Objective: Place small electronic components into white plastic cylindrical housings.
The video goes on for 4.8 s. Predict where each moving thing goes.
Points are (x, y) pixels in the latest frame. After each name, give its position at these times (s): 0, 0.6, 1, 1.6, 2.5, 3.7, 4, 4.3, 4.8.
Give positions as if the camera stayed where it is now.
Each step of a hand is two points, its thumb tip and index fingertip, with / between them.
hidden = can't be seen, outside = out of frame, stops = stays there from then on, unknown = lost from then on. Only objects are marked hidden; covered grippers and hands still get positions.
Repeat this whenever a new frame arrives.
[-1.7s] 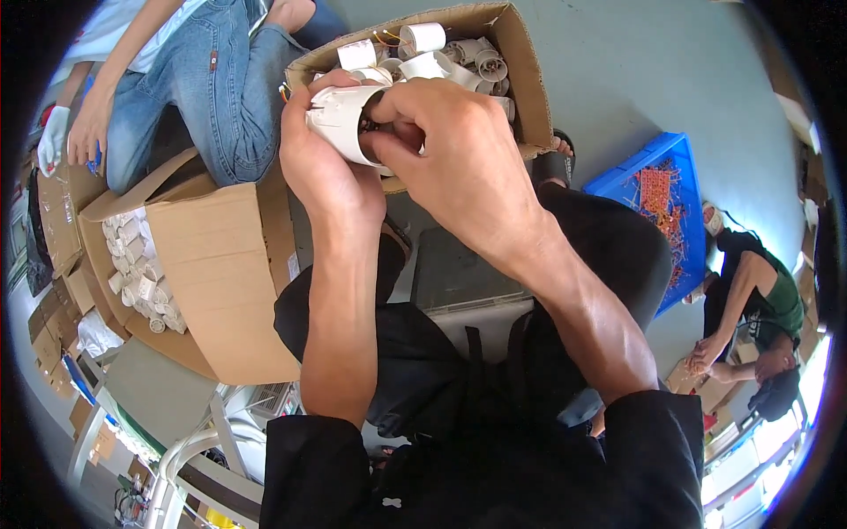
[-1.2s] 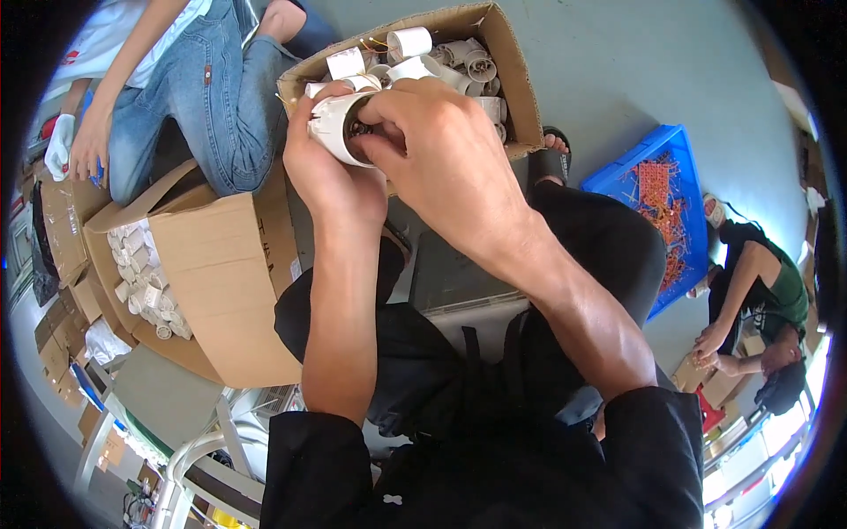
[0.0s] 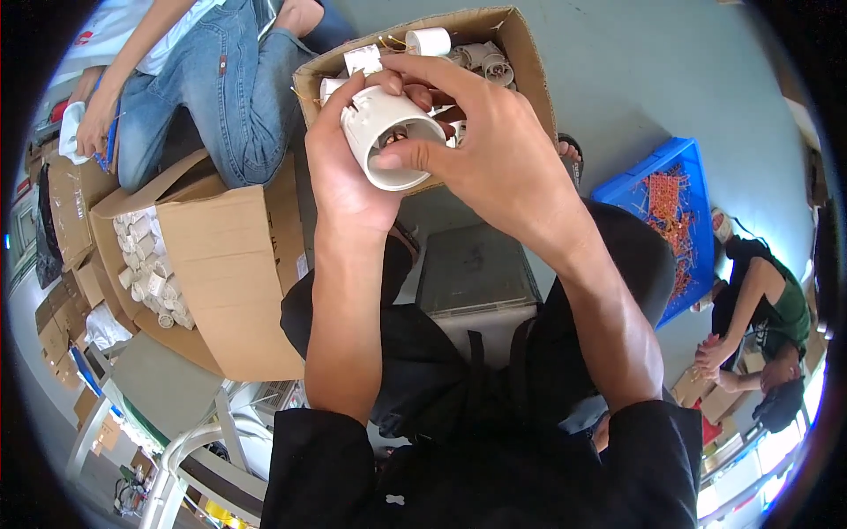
white plastic cylindrical housing: (392, 138) (408, 144) (388, 129) (384, 130) (400, 141) (354, 44) (281, 68) (288, 58) (369, 95)
small copper coil component with wires: (394, 136) (389, 131) (386, 128) (382, 128) hidden hidden (279, 65) (283, 57) (366, 95)
left hand: (351, 79)/(390, 86) (352, 87)/(400, 96) (347, 90)/(387, 77) (343, 88)/(381, 77) (357, 82)/(394, 83) (307, 43)/(335, 31) (232, 67)/(250, 51) (245, 63)/(254, 48) (335, 53)/(358, 52)
right hand: (384, 164)/(394, 67) (412, 153)/(401, 81) (389, 182)/(391, 79) (386, 180)/(379, 70) (387, 159)/(386, 80) (492, 152)/(493, 173) (470, 278)/(473, 260) (473, 283)/(481, 267) (444, 198)/(467, 196)

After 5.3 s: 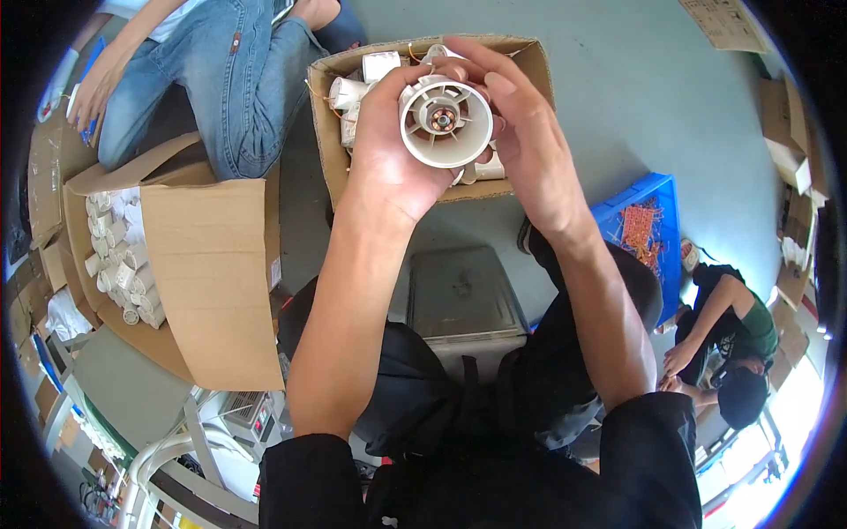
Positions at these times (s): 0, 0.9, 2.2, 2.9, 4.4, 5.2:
white plastic cylindrical housing: hidden hidden hidden (146, 288) hidden (552, 190)
left hand: (417, 65)/(456, 66) (385, 72)/(428, 68) (159, 302)/(147, 317) (157, 283)/(136, 300) (91, 327)/(88, 290) (555, 145)/(572, 148)
right hand: (502, 74)/(455, 44) (429, 118)/(432, 69) (563, 92)/(558, 81) (508, 150)/(507, 129) (596, 262)/(598, 260) (674, 183)/(667, 175)

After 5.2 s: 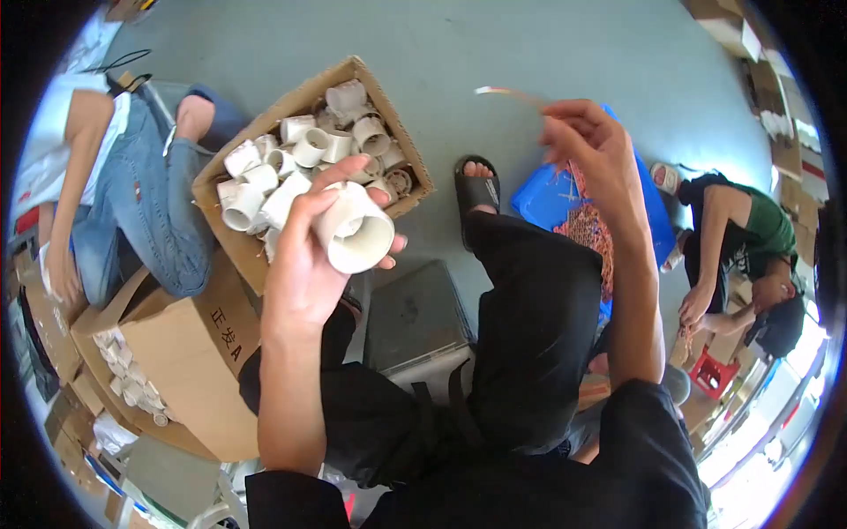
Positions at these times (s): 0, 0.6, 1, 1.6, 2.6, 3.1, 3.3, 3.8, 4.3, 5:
white plastic cylindrical housing: (353, 227) (278, 194) (223, 221) (212, 213) (231, 209) (225, 209) (224, 207) (230, 218) (223, 225) (232, 220)
small copper coil component with wires: (551, 110) (338, 133) (298, 150) (274, 114) (218, 189) (219, 217) (229, 211) (226, 227) (216, 231) (221, 224)
left hand: (324, 188)/(370, 167) (244, 151)/(296, 127) (195, 181)/(230, 147) (179, 193)/(210, 153) (192, 199)/(201, 167) (184, 200)/(194, 171) (180, 193)/(201, 169) (198, 199)/(211, 184) (194, 200)/(206, 187) (192, 203)/(227, 186)
right hand: (552, 120)/(548, 115) (337, 135)/(347, 112) (296, 169)/(297, 143) (266, 136)/(272, 116) (220, 210)/(210, 174) (230, 240)/(212, 206) (238, 228)/(239, 208) (243, 241)/(249, 223) (236, 249)/(237, 230) (264, 243)/(257, 236)

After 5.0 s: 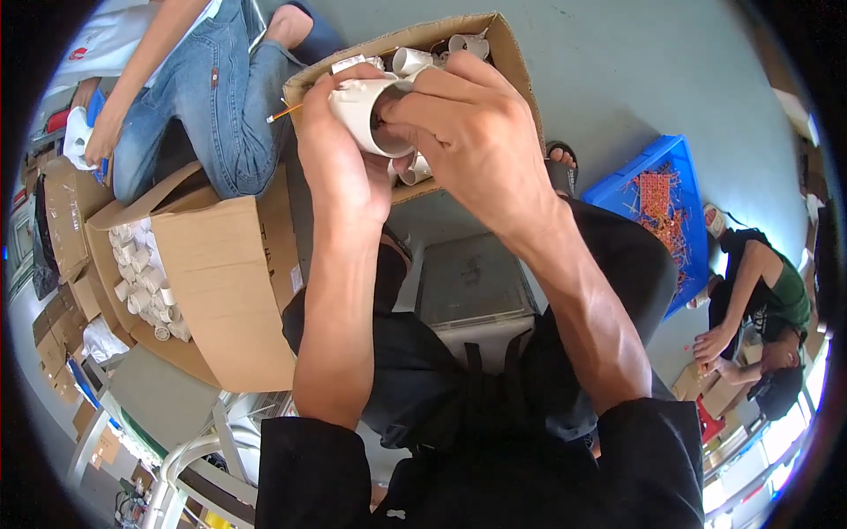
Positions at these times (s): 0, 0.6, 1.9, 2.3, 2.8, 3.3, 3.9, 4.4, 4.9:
white plastic cylindrical housing: (369, 115) (368, 106) (392, 123) (404, 118) (394, 118) (403, 118) (428, 138) (447, 147) (431, 134)
small copper coil component with wires: (374, 109) (376, 106) (393, 120) (405, 118) (392, 115) (400, 118) (427, 143) (428, 138) (430, 133)
left hand: (325, 84)/(378, 78) (328, 69)/(369, 57) (351, 89)/(392, 76) (369, 77)/(410, 68) (363, 84)/(404, 68) (359, 78)/(410, 66) (383, 76)/(421, 71) (416, 86)/(443, 80) (401, 88)/(431, 82)
right hand: (414, 147)/(411, 136) (396, 123)/(398, 108) (405, 137)/(411, 119) (413, 138)/(418, 116) (446, 115)/(450, 95) (440, 90)/(447, 84) (423, 163)/(408, 80) (436, 158)/(432, 99) (429, 157)/(426, 89)

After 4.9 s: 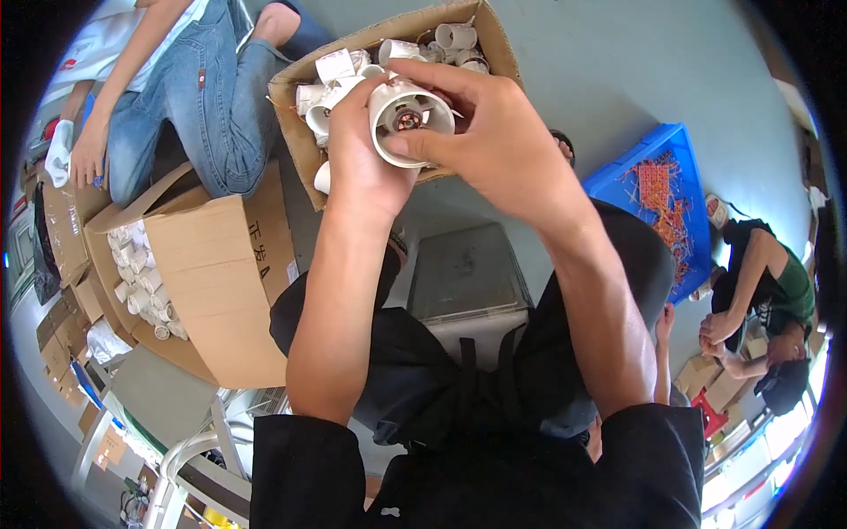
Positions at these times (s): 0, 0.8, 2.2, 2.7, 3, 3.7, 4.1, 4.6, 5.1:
white plastic cylindrical housing: (409, 122) (397, 122) (428, 114) (462, 72) (454, 71) (443, 86) (372, 118) (372, 118) hidden
left hand: (377, 76)/(407, 69) (375, 79)/(412, 76) (418, 77)/(423, 69) (443, 56)/(437, 25) (398, 57)/(421, 29) (407, 77)/(410, 62) (438, 106)/(455, 105) (148, 284)/(148, 281) (156, 306)/(143, 317)
right hand: (403, 144)/(400, 75) (397, 144)/(392, 73) (492, 50)/(500, 48) (473, 56)/(464, 63) (471, 44)/(452, 49) (461, 65)/(467, 62) (479, 68)/(493, 52) (496, 74)/(500, 57) (450, 128)/(436, 96)

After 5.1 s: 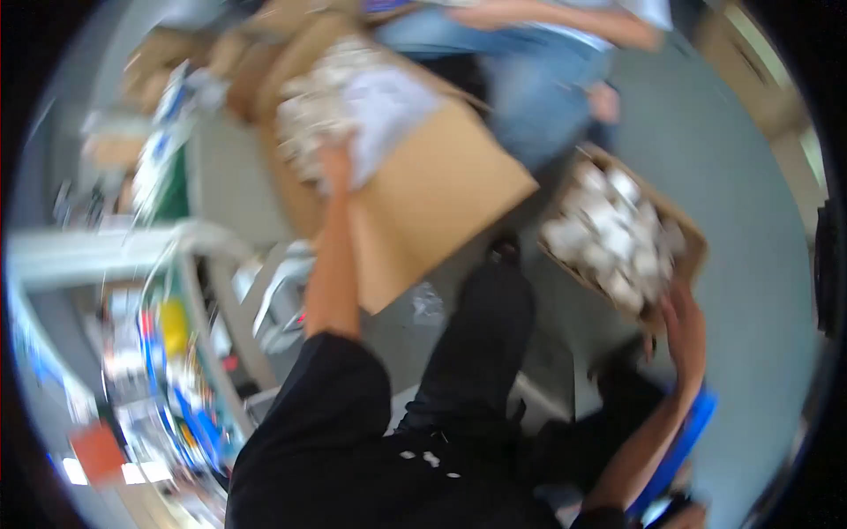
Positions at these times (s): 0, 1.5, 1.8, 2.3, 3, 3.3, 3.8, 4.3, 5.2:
white plastic cylindrical housing: (333, 135) (676, 290) (680, 320) (676, 292) (672, 281) (668, 282) (666, 265) (662, 265) (659, 254)
small copper coil component with wires: hidden hidden (765, 367) (727, 275) (730, 287) (727, 285) (753, 309) (716, 293) (691, 285)
left hand: (351, 140)/(333, 130) (680, 265)/(688, 283) (706, 293)/(710, 318) (694, 242)/(700, 271) (698, 240)/(703, 260) (695, 241)/(701, 264) (671, 221)/(685, 249) (670, 221)/(679, 248) (664, 211)/(670, 233)
right hand: (668, 299)/(672, 278) (647, 432)/(642, 437) (768, 366)/(759, 358) (734, 277)/(727, 268) (730, 291)/(729, 279) (734, 292)/(729, 275) (760, 315)/(758, 293) (716, 298)/(716, 283) (690, 294)/(694, 284)

